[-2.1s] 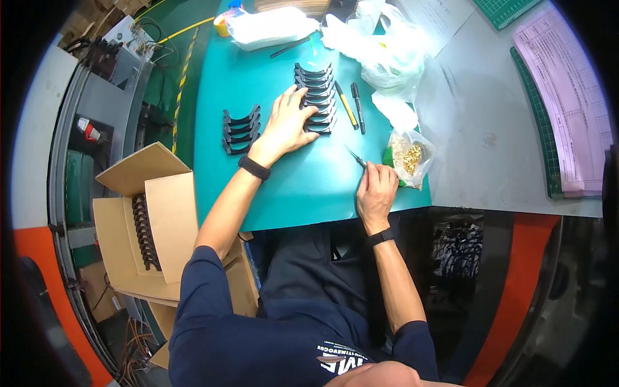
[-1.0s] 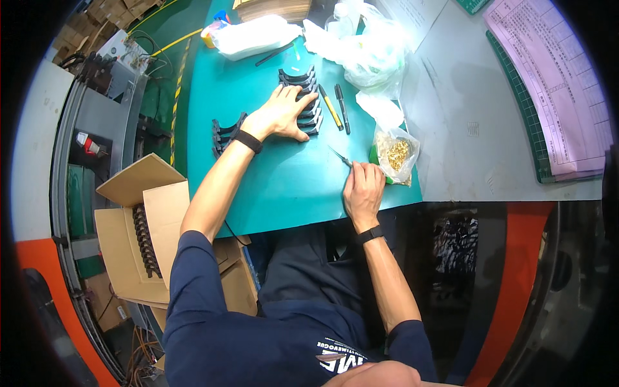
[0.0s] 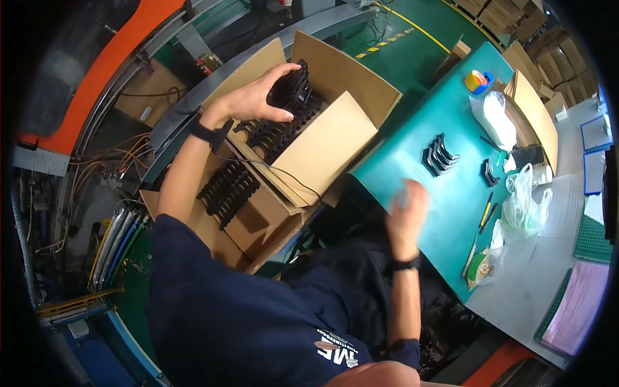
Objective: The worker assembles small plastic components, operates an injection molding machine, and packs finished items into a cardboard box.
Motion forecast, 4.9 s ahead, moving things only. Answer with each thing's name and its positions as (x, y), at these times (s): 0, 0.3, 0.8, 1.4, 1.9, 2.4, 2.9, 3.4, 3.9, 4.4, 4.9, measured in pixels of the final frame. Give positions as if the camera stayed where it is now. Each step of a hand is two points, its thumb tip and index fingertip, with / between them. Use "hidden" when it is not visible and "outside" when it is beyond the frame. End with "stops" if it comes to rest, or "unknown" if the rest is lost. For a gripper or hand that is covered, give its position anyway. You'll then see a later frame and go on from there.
stack of black curved plastic parts: (290, 90) (275, 86) (309, 61) (324, 120) (324, 124) (320, 122) (322, 125) (319, 129) (318, 128) (327, 125) (330, 124)
open cardboard box with flaps: (295, 121) (305, 118) (307, 134) (300, 126) (301, 125) (301, 123) (304, 123) (302, 126) (302, 126) (307, 124) (313, 123)
left hand: (288, 118)/(298, 67) (251, 145)/(276, 48) (314, 81)/(314, 52) (353, 120)/(314, 116) (361, 115)/(321, 118) (342, 107)/(307, 120) (344, 114)/(315, 118) (356, 122)/(336, 108) (341, 125)/(335, 111) (355, 138)/(351, 120) (384, 175)/(383, 147)
right hand: (401, 195)/(405, 182) (299, 154)/(292, 142) (367, 201)/(358, 187) (365, 205)/(357, 185) (363, 203)/(357, 187) (361, 205)/(359, 188) (362, 204)/(358, 189) (363, 202)/(358, 189) (362, 202)/(358, 190) (361, 204)/(359, 190) (426, 224)/(432, 205)

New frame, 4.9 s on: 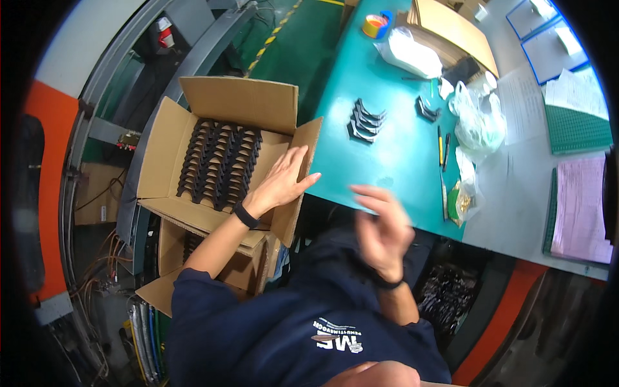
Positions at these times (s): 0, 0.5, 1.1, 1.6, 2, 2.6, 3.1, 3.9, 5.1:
left hand: (315, 175)/(303, 147) (312, 173)/(300, 145) (312, 172)/(300, 144) (310, 173)/(299, 144) (310, 173)/(299, 144) (311, 173)/(299, 145) (307, 170)/(299, 144) (297, 161)/(279, 149) (293, 155)/(280, 145)
right hand: (364, 216)/(357, 200) outside outside outside outside outside outside (501, 383)/(518, 369) (504, 369)/(496, 374)

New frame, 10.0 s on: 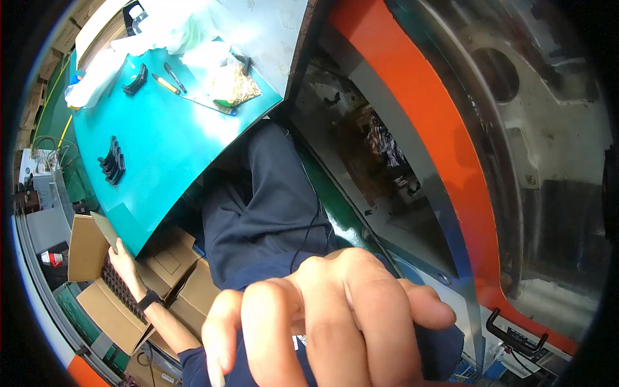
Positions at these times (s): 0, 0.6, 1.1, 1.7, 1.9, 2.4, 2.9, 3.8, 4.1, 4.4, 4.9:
right hand: (430, 335)/outside (423, 339)/outside (444, 310)/outside (390, 285)/(323, 326) (297, 151)/(256, 148) (246, 194)/(252, 166) (290, 233)/(305, 204) (421, 292)/(376, 291) (466, 341)/outside (451, 379)/outside outside

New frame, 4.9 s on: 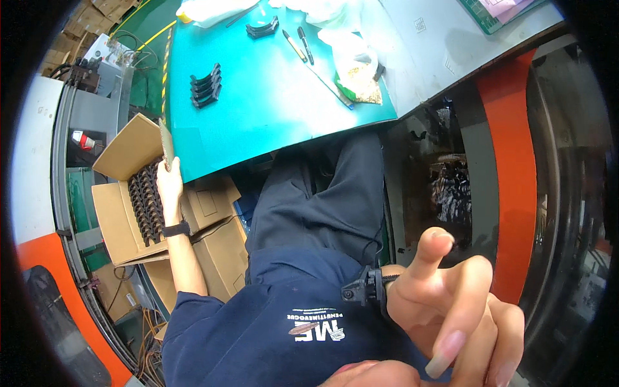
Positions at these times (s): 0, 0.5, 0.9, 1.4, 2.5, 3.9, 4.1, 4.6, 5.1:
orange sliding machine door with window: (556, 193) (556, 193) (556, 193) (556, 193) (577, 279) hidden hidden hidden hidden
left hand: (175, 157)/(169, 158) (174, 157)/(168, 157) (177, 156)/(169, 156) (368, 171)/(371, 132) (468, 291)/(472, 277) (513, 123)/(507, 126) (504, 110)/(491, 110) (545, 265)/(544, 248) (567, 237)/(562, 227)
right hand: (501, 380)/outside (501, 324)/(526, 333) (504, 370)/(531, 369) unknown

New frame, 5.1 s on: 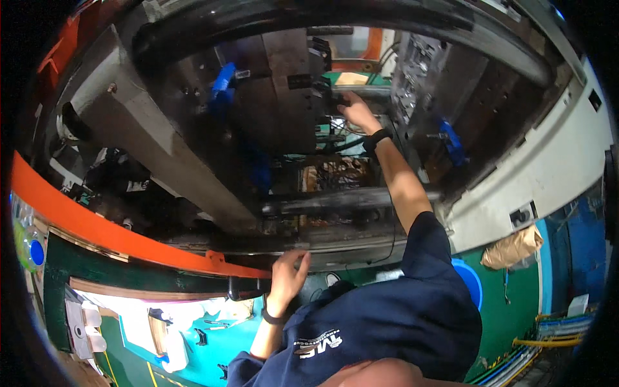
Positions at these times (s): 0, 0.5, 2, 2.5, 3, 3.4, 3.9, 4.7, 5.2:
black curved molded plastic part: (334, 101) (340, 89) (313, 252) (306, 263) (299, 285) (260, 331) (252, 356) (249, 364) (249, 364)
black curved molded plastic part: (322, 56) (322, 56) (330, 56) (338, 47) (333, 54) (356, 177) (252, 334) (241, 339) (241, 339)
left hand: (308, 256)/(305, 253) (316, 265)/(312, 264) (314, 242)/(325, 245) (306, 256)/(316, 259) (307, 284)/(313, 296) (271, 334)/(267, 336) (260, 353)/(253, 358) (249, 302)/(246, 299) (238, 308)/(238, 304)
right hand: (338, 106)/(342, 94) (342, 97)/(345, 88) (337, 67)/(337, 59) (339, 53)/(339, 50) (340, 58)/(337, 52) (348, 165)/(343, 152) (260, 331)/(263, 330) (333, 295)/(336, 293) (333, 293)/(335, 294)

